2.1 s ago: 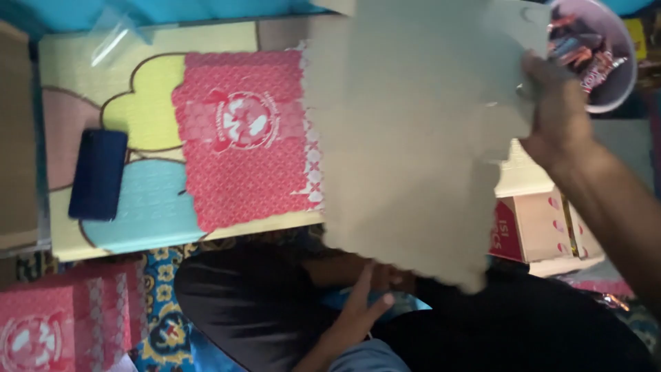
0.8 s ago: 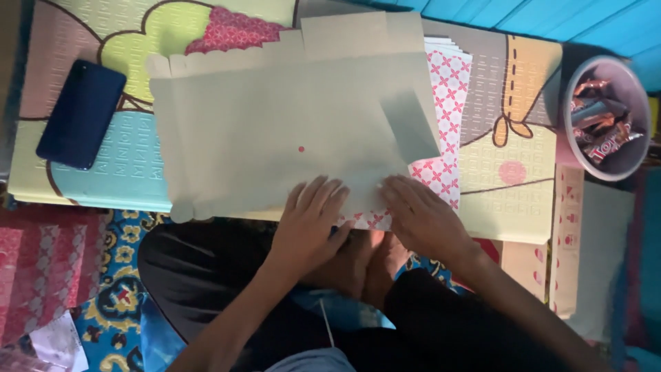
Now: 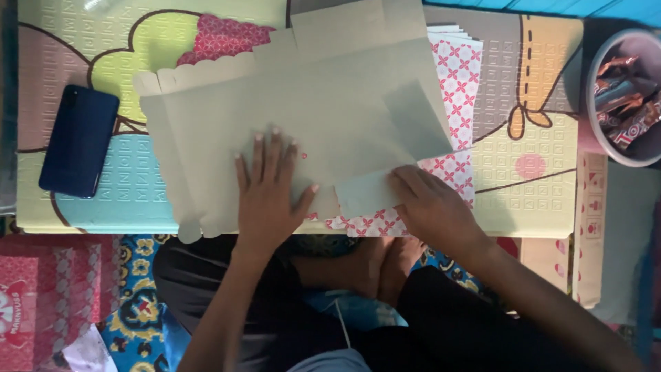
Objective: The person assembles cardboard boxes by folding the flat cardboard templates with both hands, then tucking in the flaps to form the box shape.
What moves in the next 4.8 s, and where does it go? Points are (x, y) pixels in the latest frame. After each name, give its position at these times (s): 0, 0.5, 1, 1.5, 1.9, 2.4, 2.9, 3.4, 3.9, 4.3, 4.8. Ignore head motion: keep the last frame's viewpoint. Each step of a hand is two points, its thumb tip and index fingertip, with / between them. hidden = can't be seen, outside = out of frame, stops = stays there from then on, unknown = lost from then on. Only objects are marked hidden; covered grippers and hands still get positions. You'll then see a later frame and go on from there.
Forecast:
left hand: (315, 185)/(296, 144) (315, 183)/(294, 143) (316, 184)/(294, 143) (317, 185)/(295, 144) (317, 183)/(297, 143) (317, 183)/(297, 144) (316, 183)/(297, 144) (315, 183)/(296, 143) (315, 183)/(295, 143) (316, 189)/(297, 150) (338, 180)/(325, 171)
right hand: (401, 200)/(389, 181) (377, 211)/(369, 188) (351, 198)/(346, 194) (359, 196)/(357, 195) (377, 200)/(368, 192) (407, 191)/(396, 184) (414, 188)/(406, 177) (393, 193)/(388, 185) (375, 192)/(368, 189) (372, 193)/(362, 193) (358, 161)/(360, 142)

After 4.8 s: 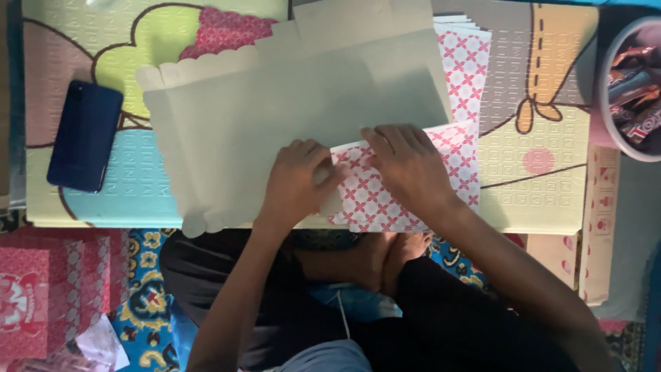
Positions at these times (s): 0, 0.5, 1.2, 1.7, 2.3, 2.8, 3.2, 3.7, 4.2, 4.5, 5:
right hand: (363, 154)/(365, 135) (338, 208)/(341, 184) (349, 203)/(350, 179) (369, 190)/(369, 177) (383, 183)/(379, 172) (396, 181)/(388, 168) (405, 182)/(399, 166) (410, 178)/(403, 163) (402, 175)/(399, 162) (390, 179)/(386, 165) (369, 185)/(367, 174)

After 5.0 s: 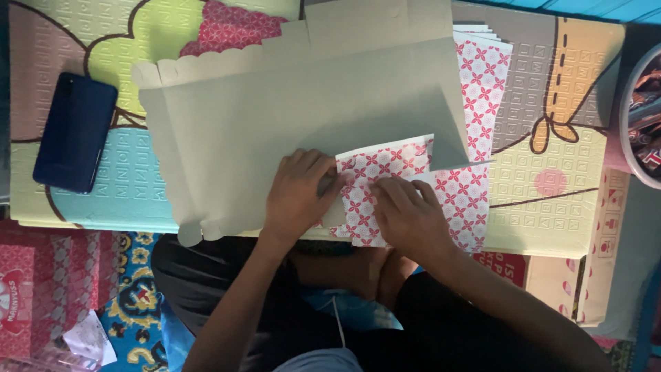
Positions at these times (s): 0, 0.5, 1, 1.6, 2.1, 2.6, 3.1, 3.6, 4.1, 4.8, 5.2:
right hand: (375, 201)/(373, 189) (352, 209)/(348, 198) (361, 205)/(358, 192) (381, 200)/(379, 188) (390, 195)/(386, 184) (403, 196)/(401, 181) (412, 196)/(410, 178) (411, 193)/(409, 177) (406, 194)/(403, 179) (398, 194)/(395, 182) (386, 198)/(382, 186)

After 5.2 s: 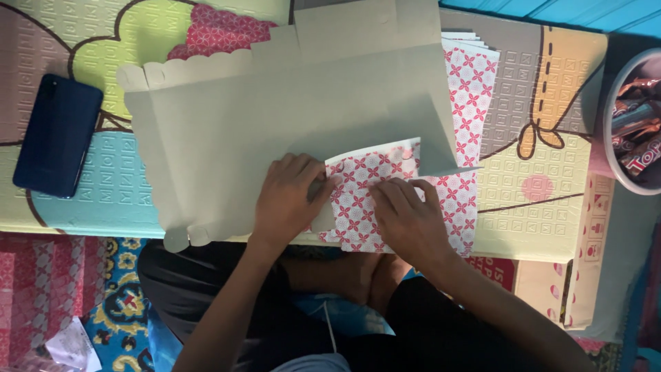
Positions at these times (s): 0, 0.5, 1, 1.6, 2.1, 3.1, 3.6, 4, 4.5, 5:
right hand: (375, 202)/(371, 190) (359, 205)/(355, 193) (342, 209)/(338, 199) (353, 208)/(347, 199) (370, 204)/(366, 194) (395, 200)/(390, 184) (401, 199)/(399, 182) (401, 197)/(398, 180) (390, 197)/(385, 183) (381, 197)/(377, 186)

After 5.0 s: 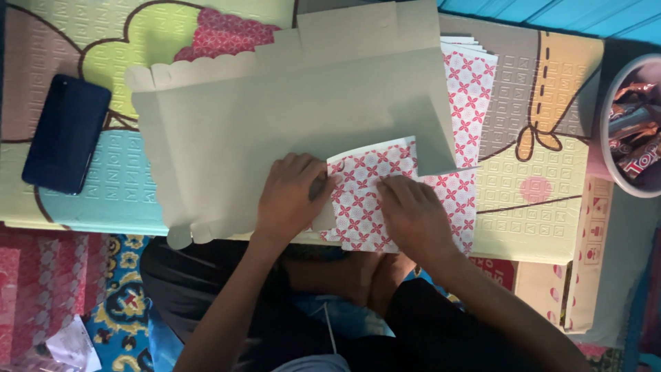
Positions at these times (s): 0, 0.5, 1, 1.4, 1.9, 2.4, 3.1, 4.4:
flat cardboard box template with pink patterned side: (294, 124) (295, 126) (302, 130) (308, 128) (307, 120) (307, 119) (302, 119) (296, 120)
left hand: (334, 180)/(325, 175) (317, 165)/(298, 123) (319, 166)/(300, 122) (320, 167)/(301, 122) (320, 164)/(301, 120) (321, 163)/(301, 121) (320, 164)/(301, 121) (316, 168)/(298, 123)
right hand: (382, 197)/(378, 186) (366, 190)/(361, 166) (361, 169)/(362, 162) (381, 222)/(371, 207) (372, 213)/(369, 202) (374, 208)/(365, 198) (378, 189)/(377, 181) (403, 180)/(395, 148)

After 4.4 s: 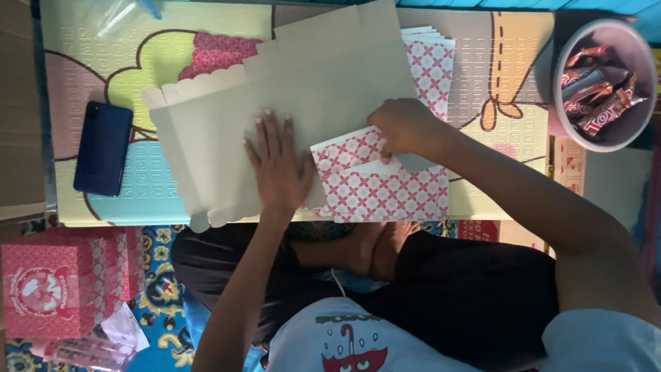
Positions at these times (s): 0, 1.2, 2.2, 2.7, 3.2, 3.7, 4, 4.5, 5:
left hand: (309, 157)/(289, 120) (309, 153)/(289, 119) (309, 155)/(289, 120) (309, 154)/(289, 119) (309, 153)/(289, 119) (309, 154)/(289, 119) (326, 162)/(293, 120) (339, 174)/(294, 119) (336, 173)/(295, 119)
right hand: (384, 159)/(375, 132) (336, 173)/(335, 149) (372, 179)/(358, 170) (364, 177)/(360, 173) (369, 175)/(365, 170) (372, 178)/(361, 170) (361, 147)/(347, 132) (345, 170)/(345, 135) (373, 163)/(374, 125)

